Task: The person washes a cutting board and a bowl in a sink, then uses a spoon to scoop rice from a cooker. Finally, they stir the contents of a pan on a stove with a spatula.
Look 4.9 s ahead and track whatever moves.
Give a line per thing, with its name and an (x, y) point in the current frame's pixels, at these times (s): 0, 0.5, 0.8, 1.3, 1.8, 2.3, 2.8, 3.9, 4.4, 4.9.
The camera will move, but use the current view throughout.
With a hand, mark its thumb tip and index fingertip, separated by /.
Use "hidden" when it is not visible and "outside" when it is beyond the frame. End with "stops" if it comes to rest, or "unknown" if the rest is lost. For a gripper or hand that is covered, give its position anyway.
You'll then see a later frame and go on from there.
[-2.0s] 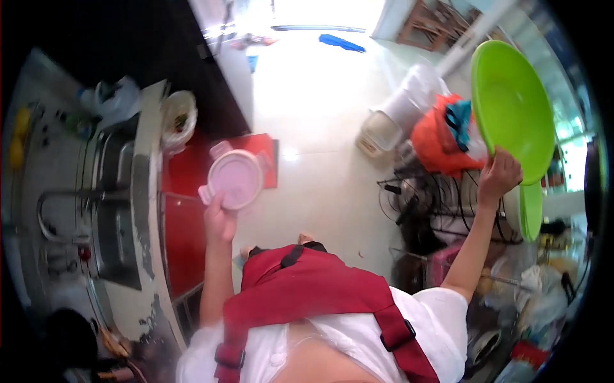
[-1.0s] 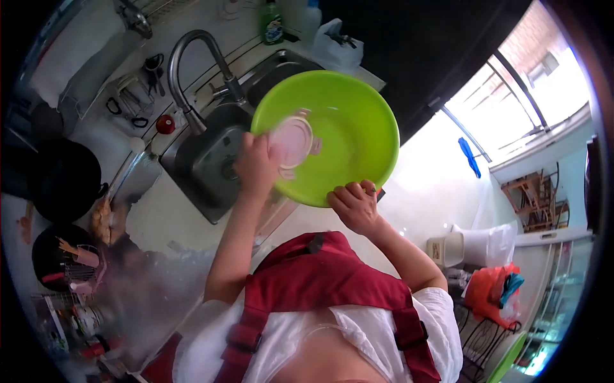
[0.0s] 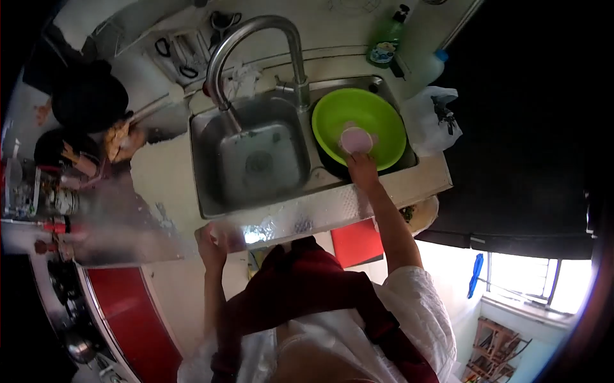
large green plastic basin: (359, 130) (353, 132) (339, 123) stops
left hand: (223, 233)/(213, 223) (213, 248)/(200, 241) (205, 247)/(193, 241) (155, 270)/(145, 265) (135, 291)/(128, 289) (130, 322)/(126, 323) (121, 343)/(118, 345) (86, 306)/(85, 305) stops
right hand: (349, 168)/(350, 161) (339, 164)/(346, 158) (304, 175)/(307, 166) (216, 202)/(218, 196) (150, 208)/(152, 202) (110, 252)/(110, 248) (89, 284)/(90, 281) (56, 283)/(52, 278) (48, 280)/(46, 278) (51, 290)/(50, 287)

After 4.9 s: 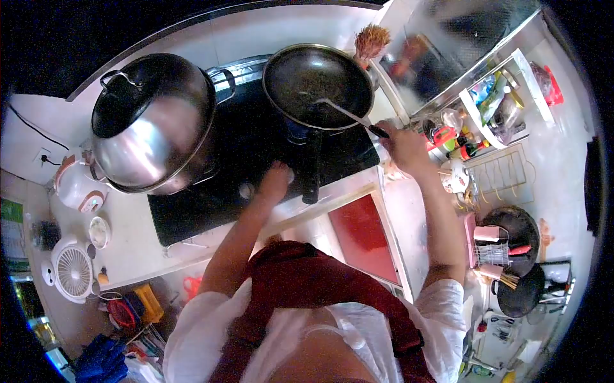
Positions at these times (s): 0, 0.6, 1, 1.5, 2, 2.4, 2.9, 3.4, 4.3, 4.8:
metal spatula with black handle: (352, 116) (326, 89) (353, 102) (356, 112) (338, 91) (354, 99) (372, 116) (350, 93) (364, 86) (348, 80)
left hand: (286, 176)/(285, 172) (287, 179)/(285, 172) (288, 180)/(287, 171) (287, 176)/(287, 175) (286, 177)/(287, 174) (288, 177)/(289, 174) (288, 178)/(287, 171) (285, 180)/(286, 170) (319, 161)/(327, 162) (328, 169)/(333, 166)
right hand: (385, 142)/(383, 127) (353, 116)/(351, 104) (380, 136)/(377, 123) (390, 152)/(387, 136) (365, 130)/(365, 114) (389, 138)/(385, 123) (400, 150)/(394, 135) (370, 120)/(364, 105) (383, 117)/(379, 103) (367, 110)/(364, 96)

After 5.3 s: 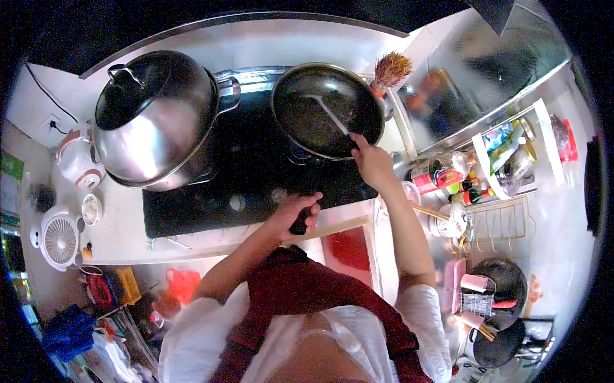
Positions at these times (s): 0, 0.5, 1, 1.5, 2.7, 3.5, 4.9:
metal spatula with black handle: (335, 119) (357, 134) (364, 153) (359, 141) (340, 126) (366, 123) (390, 159)
right hand: (357, 151)/(356, 135) (381, 166)/(377, 148) (395, 185)/(392, 168) (388, 178)/(384, 160) (372, 158)/(371, 142) (389, 152)/(388, 139) (424, 183)/(420, 167)

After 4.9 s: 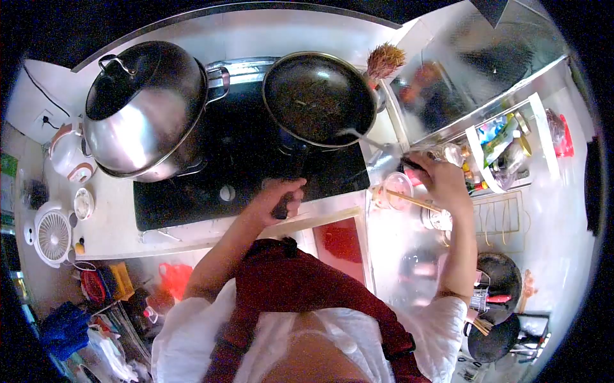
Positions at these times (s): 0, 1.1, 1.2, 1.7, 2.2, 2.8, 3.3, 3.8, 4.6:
metal spatula with black handle: (381, 147) (342, 107) (338, 100) (330, 96) (346, 101) (358, 127) (352, 131) (372, 140) (369, 133)
right hand: (416, 172)/(411, 156) (373, 132)/(367, 116) (371, 128)/(366, 112) (360, 123)/(359, 110) (368, 127)/(369, 115) (389, 160)/(388, 147) (384, 165)/(382, 151) (408, 170)/(406, 153) (400, 165)/(401, 150)

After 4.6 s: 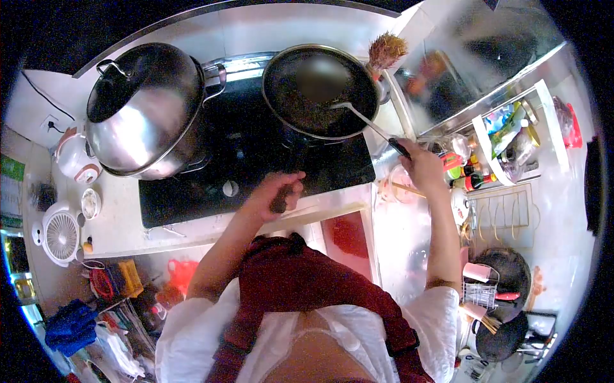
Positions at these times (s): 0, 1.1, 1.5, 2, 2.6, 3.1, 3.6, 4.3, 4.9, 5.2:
metal spatula with black handle: (369, 124) (388, 100) (380, 91) (365, 76) (358, 84) (334, 95) (370, 112) (339, 105) (377, 125) (364, 107)
left hand: (292, 174)/(302, 175) (293, 175)/(301, 174) (295, 175)/(302, 175) (293, 177)/(301, 176) (293, 176)/(294, 184) (291, 177)/(298, 179) (294, 175)/(301, 177) (310, 179)/(309, 188) (308, 179)/(304, 188) (306, 180)/(311, 182)
right hand: (403, 156)/(403, 141) (436, 120)/(437, 107) (425, 104)/(421, 93) (410, 83)/(404, 70) (382, 100)/(391, 97) (377, 115)/(373, 99) (420, 137)/(416, 119) (378, 128)/(376, 114) (416, 146)/(410, 130) (405, 143)/(401, 127)

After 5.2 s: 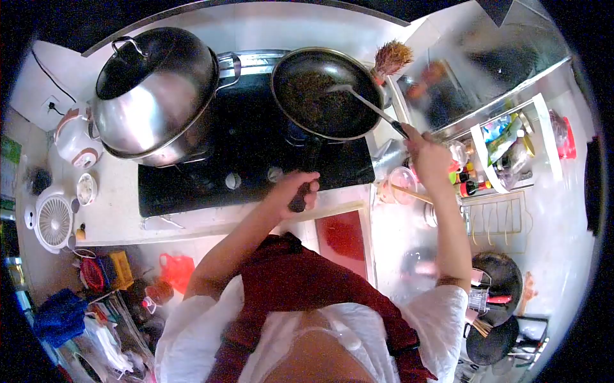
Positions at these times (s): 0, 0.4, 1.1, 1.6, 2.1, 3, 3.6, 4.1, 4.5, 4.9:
metal spatula with black handle: (373, 108) (348, 96) (384, 124) (360, 127) (339, 97) (366, 107) (340, 89) (353, 98) (373, 115) (387, 127)
left hand: (314, 174)/(318, 177) (313, 174)/(318, 176) (312, 173)/(315, 177) (311, 171)/(309, 184) (308, 173)/(315, 175) (311, 170)/(310, 181) (309, 173)/(315, 175) (309, 172)/(312, 177) (310, 173)/(307, 182) (308, 173)/(307, 183)
right hand: (409, 144)/(406, 129) (380, 129)/(379, 114) (414, 148)/(412, 133) (395, 157)/(393, 142) (371, 126)/(370, 112) (401, 149)/(400, 135) (371, 126)/(371, 111) (379, 128)/(380, 114) (398, 150)/(400, 139) (419, 161)/(419, 149)

